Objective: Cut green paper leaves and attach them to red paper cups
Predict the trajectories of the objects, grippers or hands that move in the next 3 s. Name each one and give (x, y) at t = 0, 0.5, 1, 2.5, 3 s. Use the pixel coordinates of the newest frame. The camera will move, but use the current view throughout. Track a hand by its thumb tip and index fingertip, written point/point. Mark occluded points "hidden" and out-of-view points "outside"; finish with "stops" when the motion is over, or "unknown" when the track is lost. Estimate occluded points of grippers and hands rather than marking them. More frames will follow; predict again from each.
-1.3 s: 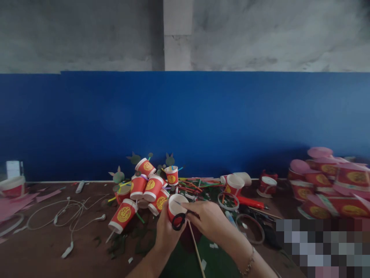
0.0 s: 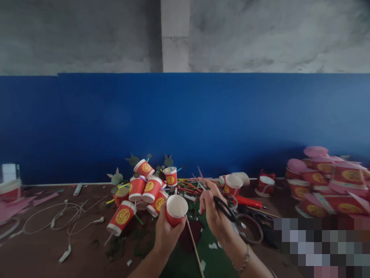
red paper cup with white inside: (176, 210) (178, 211) (180, 212) (184, 216) (184, 216)
black-handled scissors: (215, 198) (192, 216) (191, 217) (211, 228) (211, 229)
left hand: (182, 216)/(171, 202) (184, 219)/(173, 200) (184, 219)/(177, 202) (189, 225)/(182, 205) (190, 225)/(183, 206)
right hand: (204, 191)/(197, 180) (193, 216)/(181, 201) (195, 219)/(183, 202) (195, 219)/(199, 227) (194, 219)/(199, 227)

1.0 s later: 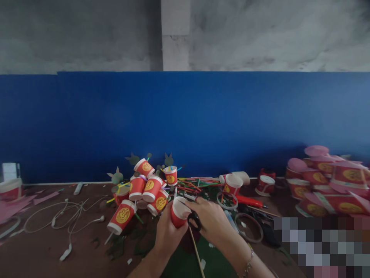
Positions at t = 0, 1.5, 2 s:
black-handled scissors: (191, 216) (211, 227) (211, 228)
left hand: (185, 219)/(177, 201) (189, 224)/(182, 204) (190, 224)/(183, 205)
right hand: (195, 219)/(184, 201) (195, 219)/(199, 226) (195, 218)/(199, 226)

